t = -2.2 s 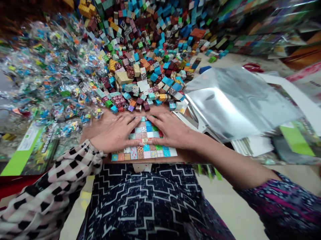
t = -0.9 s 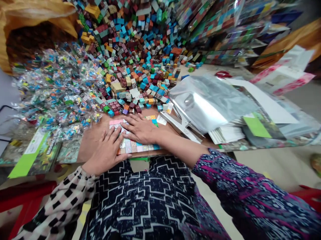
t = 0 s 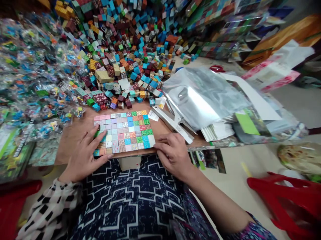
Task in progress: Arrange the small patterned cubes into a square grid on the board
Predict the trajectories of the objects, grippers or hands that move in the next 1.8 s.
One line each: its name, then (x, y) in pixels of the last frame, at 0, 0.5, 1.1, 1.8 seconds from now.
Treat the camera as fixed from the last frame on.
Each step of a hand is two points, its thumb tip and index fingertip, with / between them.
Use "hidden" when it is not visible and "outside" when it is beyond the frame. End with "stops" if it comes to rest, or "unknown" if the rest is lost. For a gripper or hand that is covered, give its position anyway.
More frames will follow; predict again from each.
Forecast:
right hand: (158, 146)/(153, 147) (157, 137)/(152, 138) (155, 130)/(148, 129) (152, 122)/(146, 119)

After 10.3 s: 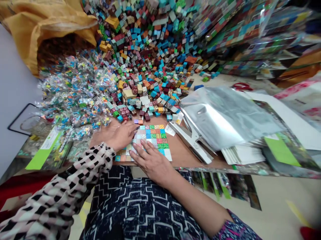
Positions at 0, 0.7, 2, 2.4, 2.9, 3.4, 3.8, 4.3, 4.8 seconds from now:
left hand: (133, 130)/(139, 126) (94, 179)/(98, 172) (115, 193)/(104, 172) (114, 195)/(103, 173) (111, 190)/(103, 172) (143, 164)/(139, 141) (140, 159)/(138, 134) (145, 161)/(137, 135) (140, 149)/(138, 134)
right hand: (139, 162)/(130, 153) (172, 185)/(162, 178) (158, 187)/(154, 185) (154, 188)/(152, 188) (159, 189)/(158, 188) (144, 161)/(139, 148) (145, 153)/(135, 138) (139, 153)/(136, 134) (142, 150)/(141, 134)

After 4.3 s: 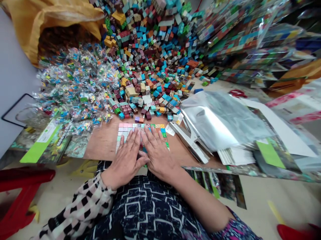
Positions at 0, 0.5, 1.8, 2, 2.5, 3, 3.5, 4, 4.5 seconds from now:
left hand: (146, 158)/(140, 133) (141, 147)/(139, 132) (147, 151)/(142, 127) (144, 147)/(143, 127) (144, 145)/(141, 132) (145, 145)/(141, 131) (139, 133)/(141, 126) (140, 132)/(142, 126) (132, 136)/(130, 125)
right hand: (140, 151)/(138, 132) (142, 148)/(142, 132) (144, 145)/(143, 128) (144, 146)/(142, 129) (143, 147)/(141, 133) (141, 146)/(141, 133) (141, 163)/(141, 140) (138, 160)/(137, 142) (145, 153)/(144, 135)

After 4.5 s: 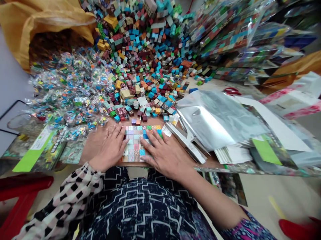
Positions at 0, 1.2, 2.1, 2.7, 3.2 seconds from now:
left hand: (128, 139)/(125, 128) (108, 133)/(110, 123) (106, 136)/(109, 125) (129, 146)/(128, 134) (132, 148)/(131, 137)
right hand: (141, 157)/(141, 138) (155, 137)/(159, 123) (158, 138)/(161, 124) (143, 149)/(143, 134) (142, 151)/(142, 136)

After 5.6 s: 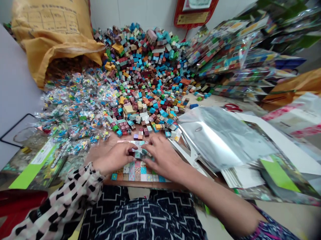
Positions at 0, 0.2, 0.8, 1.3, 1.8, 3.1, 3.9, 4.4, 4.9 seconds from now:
dark maroon cube: (131, 153) (131, 154) (130, 157) (131, 159) (134, 161) (128, 157) (125, 158) (124, 159) hidden
pale teal cube cluster: (140, 153) (138, 155) (138, 158) (138, 159) (146, 150) hidden (130, 153) (131, 153) (131, 156)
dark red patterned cube cluster: (146, 131) (146, 131) (146, 131) (146, 131) (146, 131) (147, 130) (141, 161) (139, 157) (136, 159)
left hand: (133, 157)/(138, 155) (131, 156)/(135, 156) (128, 159)/(130, 156) (128, 161)/(130, 157) (135, 162)/(136, 160) (133, 158)/(131, 152) (131, 157)/(126, 157) (133, 157)/(126, 155) (136, 162)/(130, 149)
right hand: (142, 158)/(142, 149) (140, 160)/(142, 156) (142, 164)/(146, 159) (142, 164)/(142, 157) (148, 154)/(148, 154) (149, 134)/(146, 127) (141, 166)/(144, 159) (136, 161)/(140, 150) (137, 136)/(137, 133)

